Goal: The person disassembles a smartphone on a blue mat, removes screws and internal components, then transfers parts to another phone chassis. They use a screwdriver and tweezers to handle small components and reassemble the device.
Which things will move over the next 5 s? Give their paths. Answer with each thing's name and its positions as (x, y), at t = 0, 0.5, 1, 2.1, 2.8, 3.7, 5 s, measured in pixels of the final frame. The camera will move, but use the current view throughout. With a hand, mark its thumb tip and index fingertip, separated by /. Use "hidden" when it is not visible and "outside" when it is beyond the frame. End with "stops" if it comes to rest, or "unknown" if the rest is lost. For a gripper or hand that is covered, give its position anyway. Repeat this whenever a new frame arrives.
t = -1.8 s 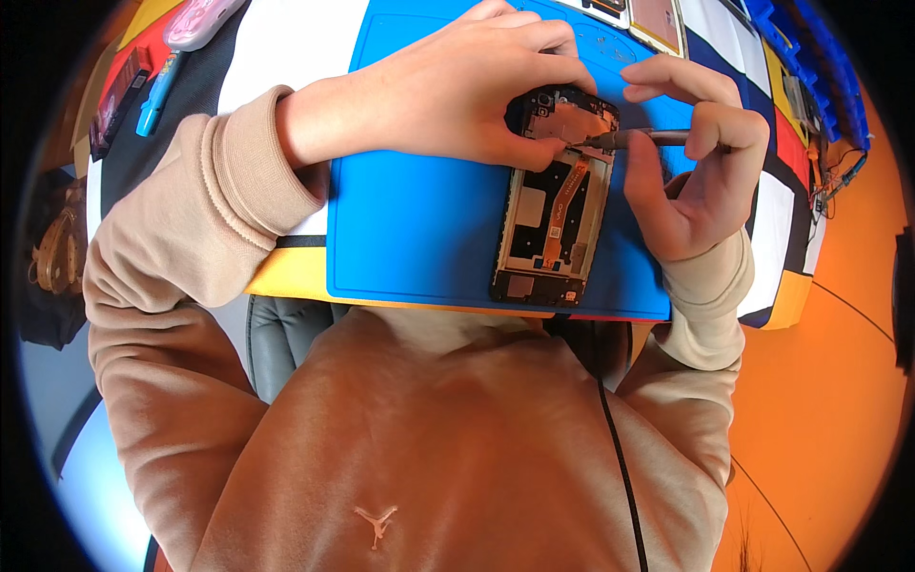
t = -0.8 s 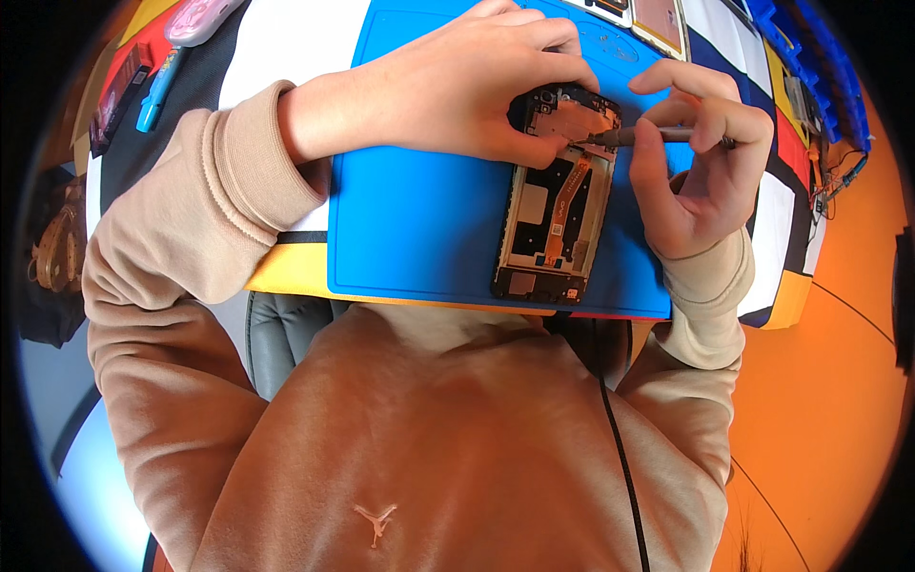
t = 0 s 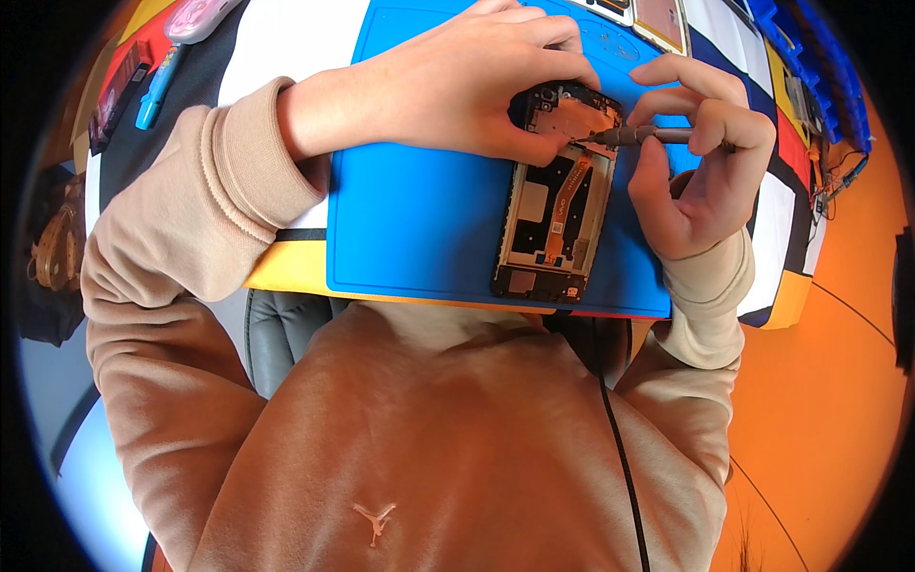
gray precision screwdriver: (658, 136) (659, 134) (680, 121) (650, 110) (743, 90) (713, 75) (644, 68)
left hand: (550, 156)/(586, 106) (550, 156)/(584, 103) (560, 138)/(582, 109) (540, 92)/(565, 86) (534, 68)/(559, 61) (529, 48)/(558, 53) (536, 93)/(545, 80)
right hand: (642, 126)/(695, 138) (646, 126)/(699, 132) (691, 104)/(748, 127) (583, 105)/(594, 91) (711, 53)/(700, 48) (678, 19)/(714, 27) (611, 53)/(656, 60)

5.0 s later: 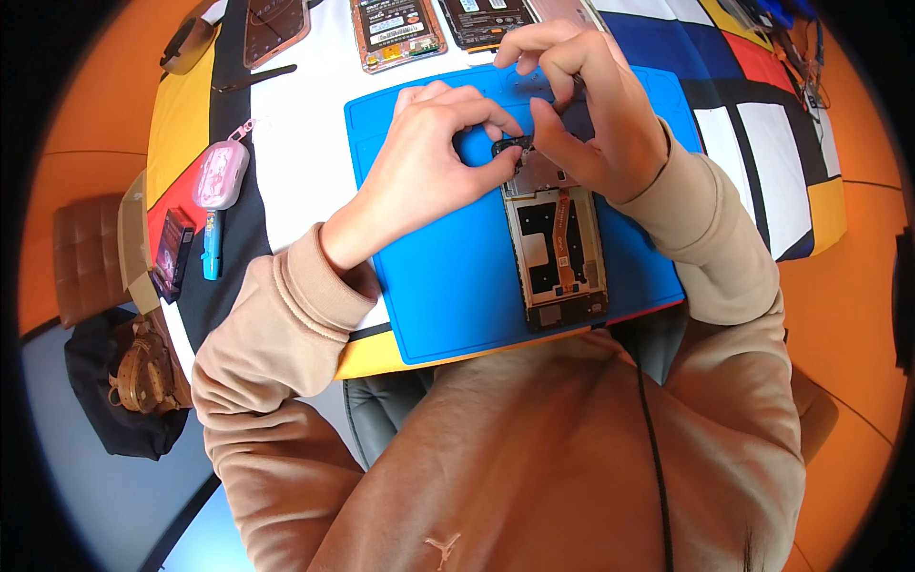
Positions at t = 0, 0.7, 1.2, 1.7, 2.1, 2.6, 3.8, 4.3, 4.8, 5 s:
gray precision screwdriver: (560, 103) (555, 105) (564, 96) (564, 98) (570, 82) (557, 91) stops
right hand: (534, 101)/(560, 96) (537, 99)/(573, 92) (539, 102)/(562, 91) (548, 105)/(558, 95) (553, 98)/(574, 71) (538, 98)/(560, 79) (540, 96)/(565, 82) (545, 112)/(568, 89) (539, 109)/(563, 83) (546, 114)/(565, 85)

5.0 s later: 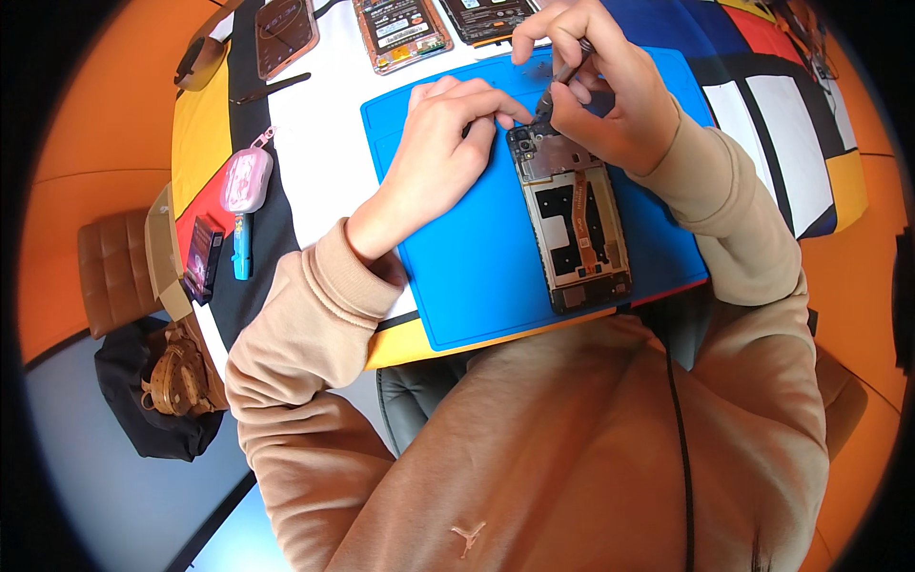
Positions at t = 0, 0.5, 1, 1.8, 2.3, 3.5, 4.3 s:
gray precision screwdriver: (560, 79) (558, 77) (553, 82) (553, 83) (550, 84) (541, 81) (540, 86)
right hand: (552, 100)/(566, 69) (556, 99)/(571, 65) (543, 105)/(554, 71) (543, 105)/(557, 73) (519, 98)/(538, 74) (512, 91)/(533, 71) (522, 92)/(542, 76)

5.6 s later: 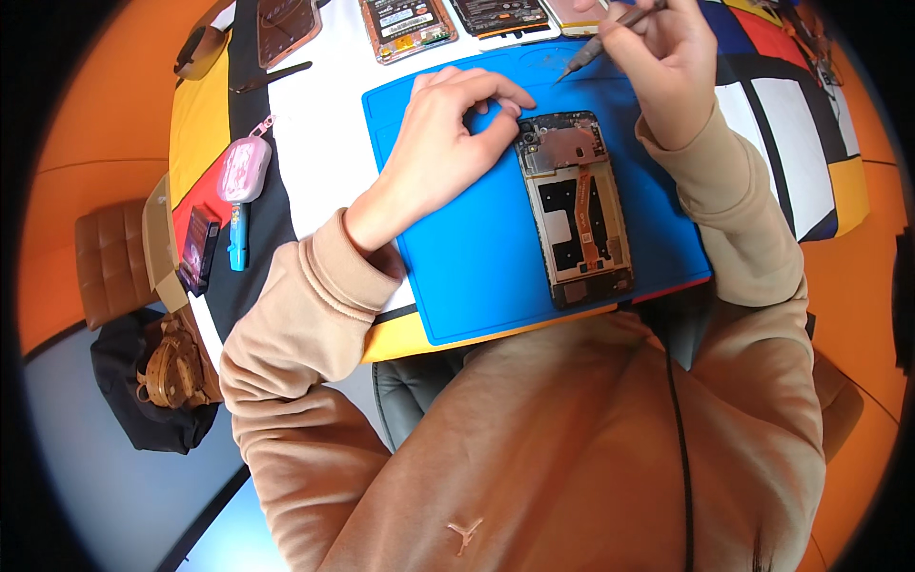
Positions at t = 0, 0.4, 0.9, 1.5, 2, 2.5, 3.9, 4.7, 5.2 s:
gray precision screwdriver: (608, 36) (596, 38) (563, 79) (562, 87) (565, 95) (569, 94) (564, 94) (558, 95) (565, 91)
left hand: (509, 111)/(527, 109) (533, 119)/(523, 107) (506, 83)/(505, 104) (513, 86)/(512, 99) (510, 87)/(511, 99) (511, 87)/(512, 97) (512, 86)/(512, 96) (513, 86)/(516, 97) (505, 78)/(515, 92)
right hand: (600, 32)/(631, 9) (588, 6)/outside (539, 64)/(526, 44) (545, 74)/(528, 49) (545, 104)/(540, 85) (525, 104)/(548, 97) (532, 113)/(555, 91) (539, 123)/(560, 90) (539, 107)/(560, 79)

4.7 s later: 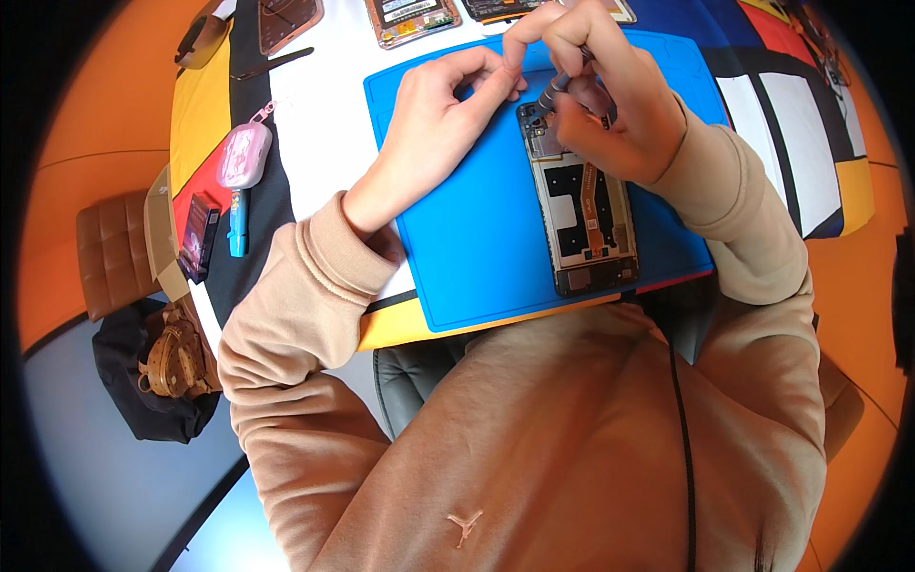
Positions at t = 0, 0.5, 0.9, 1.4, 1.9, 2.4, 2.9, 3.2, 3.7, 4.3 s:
gray precision screwdriver: (563, 79) (571, 75) (578, 71) (582, 73) (567, 97) (563, 107) (564, 101) (563, 95) (568, 108) (677, 42)
right hand: (544, 107)/(565, 74) (544, 91)/(566, 63) (556, 75)/(585, 45) (562, 89)/(587, 59) (546, 111)/(560, 83) (546, 111)/(578, 106) (553, 107)/(580, 102) (561, 103)/(578, 99) (586, 107)/(586, 102) outside

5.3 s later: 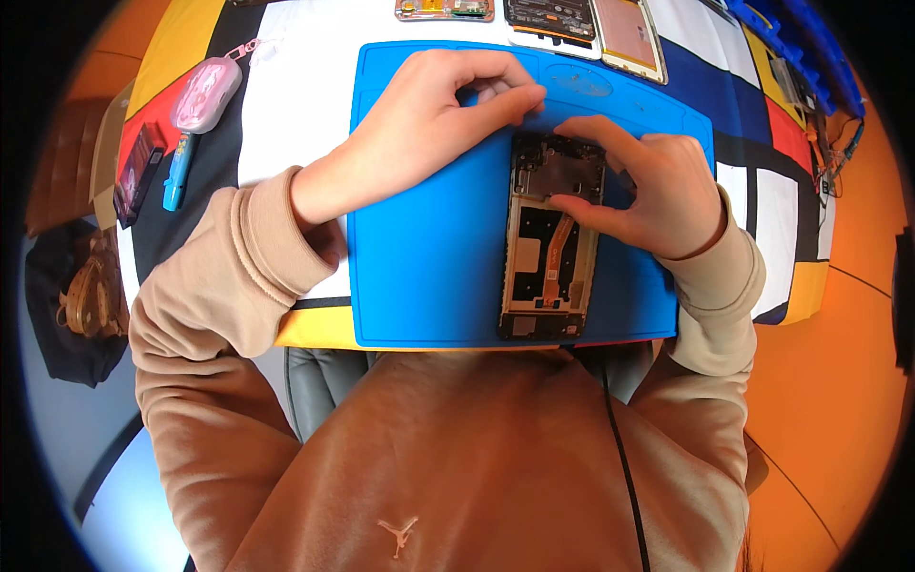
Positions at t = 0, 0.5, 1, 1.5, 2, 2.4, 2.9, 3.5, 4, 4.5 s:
gray precision screwdriver: (629, 174) (633, 151) (649, 138) (663, 130) (641, 134) (631, 135) (621, 129) (609, 96) hidden hidden
metal motherboard cover plate: (560, 170) (557, 173) (564, 166) (571, 150) (562, 174) (566, 181) (566, 173) (579, 127) (676, 113) (726, 172)
left hand: (528, 101)/(524, 105) (537, 102)/(534, 105) (537, 99)/(535, 104) (531, 98)/(531, 106) (524, 132)/(539, 117) (502, 143)/(538, 126) (500, 131)/(534, 113) (537, 74)/(577, 65) (655, 43)/(652, 29) (644, 103)/(649, 93)
right hand: (567, 201)/(563, 134) (579, 153)/(583, 147) (584, 143)/(583, 151) (590, 131)/(593, 135) (570, 142)/(571, 151) (564, 145)/(563, 155) (553, 142)/(557, 151) (564, 97)/(556, 104) (670, 85)/(662, 106) (720, 141)/(721, 165)

